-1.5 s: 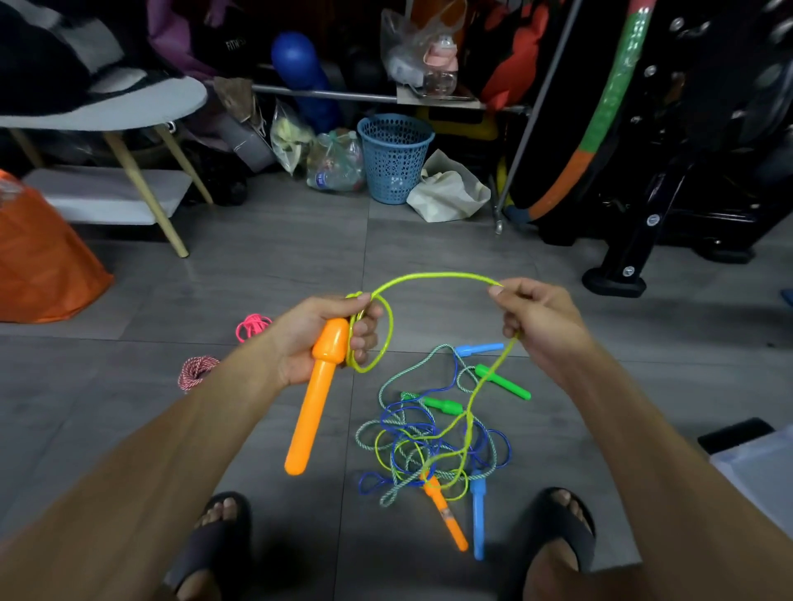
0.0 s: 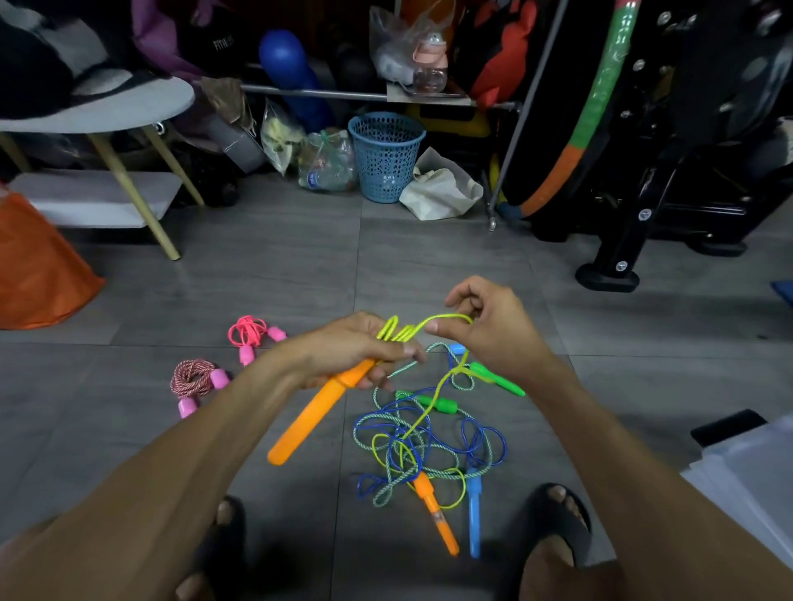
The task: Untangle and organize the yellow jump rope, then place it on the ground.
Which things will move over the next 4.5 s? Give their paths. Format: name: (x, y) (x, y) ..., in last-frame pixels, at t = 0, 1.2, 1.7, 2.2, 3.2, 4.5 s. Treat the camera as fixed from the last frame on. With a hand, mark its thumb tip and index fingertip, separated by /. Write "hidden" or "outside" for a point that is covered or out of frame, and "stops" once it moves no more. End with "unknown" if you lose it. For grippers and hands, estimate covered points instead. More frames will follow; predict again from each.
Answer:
yellow jump rope with orange handles: (396, 335) (341, 319) (353, 303) (361, 336) (367, 321) (388, 330)
left hand: (422, 349)/(426, 362) (357, 273)/(356, 289) (381, 304)/(375, 258) (382, 359)/(350, 358) (389, 315)/(407, 326) (416, 342)/(433, 350)
right hand: (424, 325)/(445, 309) (454, 320)/(450, 330) (395, 358)/(374, 350) (483, 330)/(476, 338) (456, 284)/(456, 287) (427, 304)/(437, 306)

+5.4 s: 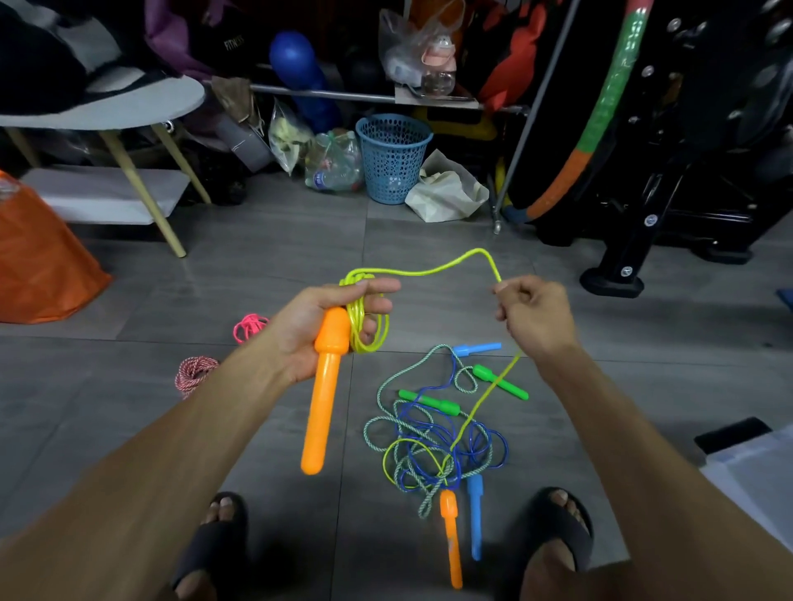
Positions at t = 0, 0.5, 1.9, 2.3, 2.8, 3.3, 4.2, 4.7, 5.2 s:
yellow jump rope with orange handles: (359, 310) (355, 297) (361, 315) (376, 324) (365, 312) (372, 316) (359, 320) (357, 324) (358, 297)
left hand: (373, 289)/(403, 288) (373, 278)/(374, 260) (384, 305)/(390, 323) (402, 305)/(418, 317) (369, 278)/(377, 271) (396, 327)/(381, 345) (385, 306)/(385, 320) (383, 300)/(381, 304) (379, 289)/(384, 278)
right hand: (501, 286)/(494, 288) (413, 375)/(409, 380) (493, 274)/(505, 276) (472, 298)/(468, 315) (393, 379)/(381, 374) (419, 345)/(407, 346) (453, 301)/(455, 286) (491, 307)/(484, 312) (399, 379)/(382, 368)

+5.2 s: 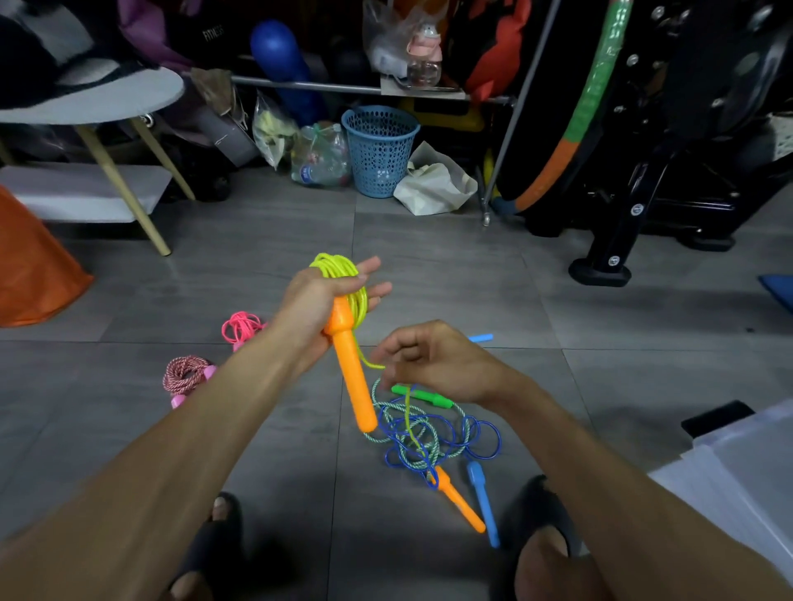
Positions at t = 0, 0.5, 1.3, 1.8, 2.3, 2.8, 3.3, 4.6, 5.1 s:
yellow jump rope with orange handles: (347, 291) (355, 360) (325, 310) (350, 281) (348, 270) (363, 333) (327, 286) (342, 312) (374, 338)
green braided jump rope with green handles: (419, 415) (419, 415) (399, 398) (406, 409) (387, 432) (376, 430) (357, 391) (412, 440) (412, 440)
blue jump rope with blue handles: (442, 441) (442, 441) (408, 443) (425, 450) (415, 461) (405, 456) (369, 457) (422, 453) (422, 453)
left hand: (368, 283)/(372, 272) (392, 356)/(383, 378) (350, 286)/(353, 301) (325, 251)/(380, 242) (375, 306)/(381, 298) (380, 367)/(372, 368) (363, 273)/(363, 275) (366, 303)/(384, 308) (391, 337)/(377, 350)
right hand: (390, 373)/(373, 363) (421, 346)/(411, 316) (441, 297)/(450, 286) (433, 320)/(422, 327) (377, 356)/(367, 354) (397, 363)/(390, 319) (380, 369)/(379, 369) (382, 354)/(397, 291) (410, 330)/(379, 298)

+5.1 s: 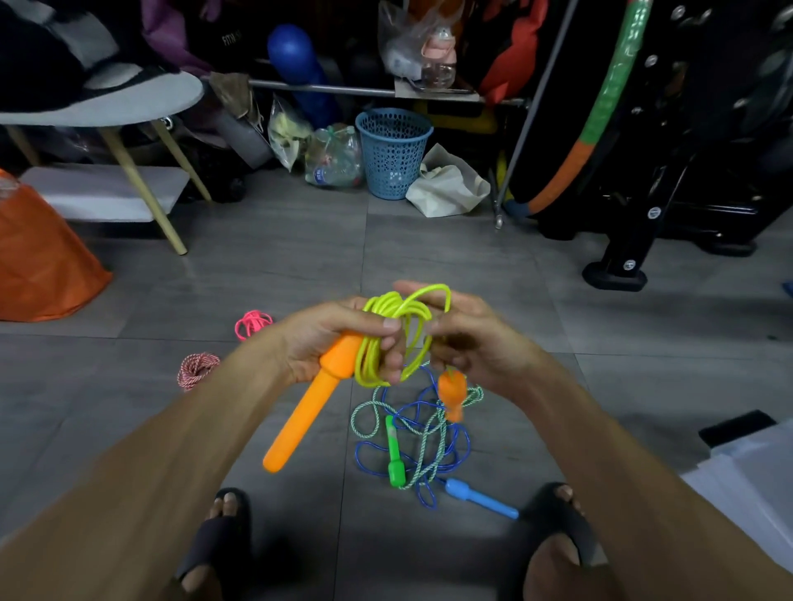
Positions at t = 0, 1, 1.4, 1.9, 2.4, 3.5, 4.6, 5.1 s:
yellow jump rope with orange handles: (387, 337) (412, 355) (441, 384) (434, 376) (433, 362) (385, 315) (452, 333) (454, 335)
left hand: (404, 335)/(390, 348) (405, 335)/(387, 353) (438, 368)/(429, 384) (434, 360)/(421, 373) (432, 343)/(423, 363) (379, 303)/(381, 324) (444, 334)/(447, 336) (441, 345)/(455, 327)
right hand: (422, 329)/(391, 298) (446, 356)/(446, 334) (499, 298)/(494, 311) (477, 307)/(478, 282) (454, 329)/(445, 322) (491, 333)/(464, 303) (528, 277)/(515, 274) (532, 282)/(518, 266)

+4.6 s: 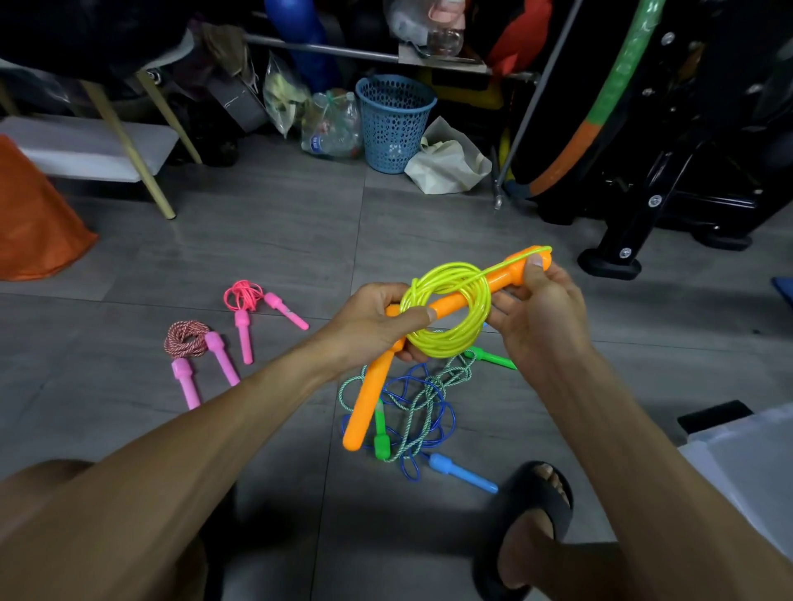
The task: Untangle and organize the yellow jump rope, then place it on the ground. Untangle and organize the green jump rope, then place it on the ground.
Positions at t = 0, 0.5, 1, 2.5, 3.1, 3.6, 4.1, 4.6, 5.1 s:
yellow jump rope with orange handles: (444, 310) (446, 312) (435, 317) (406, 302) (293, 342) (271, 344) stops
green braided jump rope with green handles: (421, 399) (421, 399) (421, 399) (421, 399) (421, 399) (421, 399) (421, 399) (414, 396) (377, 385)
left hand: (436, 311)/(439, 313) (432, 321)/(448, 304) (429, 318)/(435, 306) (394, 303)/(397, 310) (297, 357)/(284, 367) (269, 374)/(256, 365) (306, 402)/(296, 393) (399, 438)/(383, 438) (370, 388)/(356, 355)
right hand: (525, 256)/(511, 253) (528, 262)/(516, 245) (465, 278)/(445, 280) (435, 293)/(428, 288) (305, 339)/(311, 344) (278, 335)/(290, 333) (318, 340)/(333, 334) (420, 400)/(424, 395) (399, 410)/(377, 392)

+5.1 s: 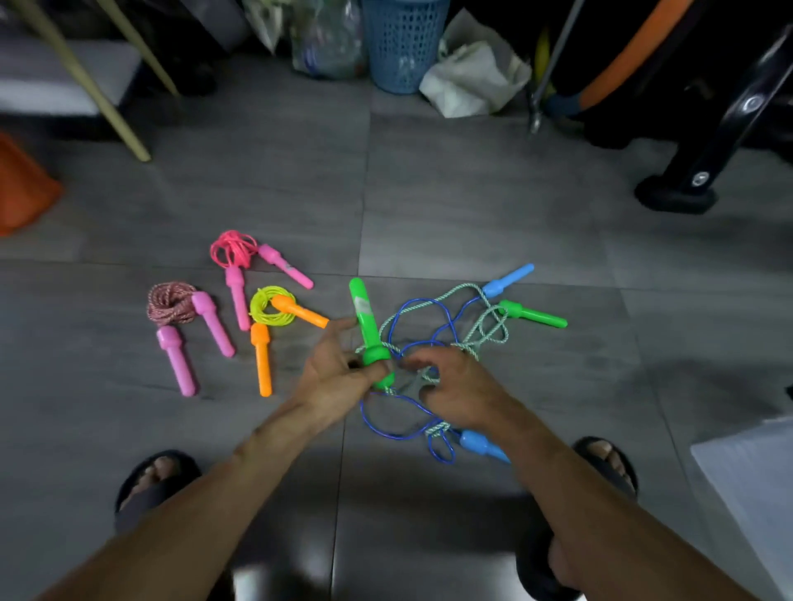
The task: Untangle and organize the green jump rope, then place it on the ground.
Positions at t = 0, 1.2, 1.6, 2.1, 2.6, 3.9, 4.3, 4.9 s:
green braided jump rope with green handles: (396, 359) (402, 251) (384, 210) (386, 273) (416, 274) (363, 259) (390, 252) (410, 265)
blue jump rope with blue handles: (415, 419) (438, 456) (442, 461) (445, 510) (445, 504) outside (413, 580) (413, 580)
left hand: (389, 365)/(368, 322) (387, 261)/(417, 284) (377, 223)/(388, 279) (358, 155)/(364, 107) (411, 294)/(386, 333) (357, 138)/(392, 107) (411, 248)/(381, 302) (286, 119)/(284, 174)
right hand: (427, 390)/(398, 367) (502, 280)/(500, 279) (573, 159)/(551, 206) (448, 330)/(412, 327) (522, 230)/(520, 231) (380, 364)/(380, 424) (445, 309)/(428, 275) (468, 265)/(442, 253)

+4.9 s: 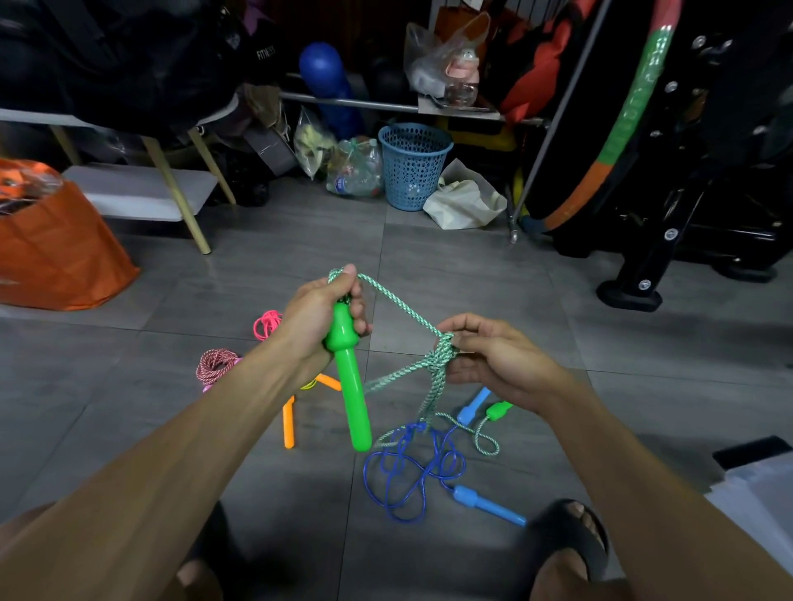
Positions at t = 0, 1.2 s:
left hand: (358, 266)/(358, 293) (424, 337)/(420, 302)
right hand: (449, 341)/(434, 334) (440, 322)/(426, 325)

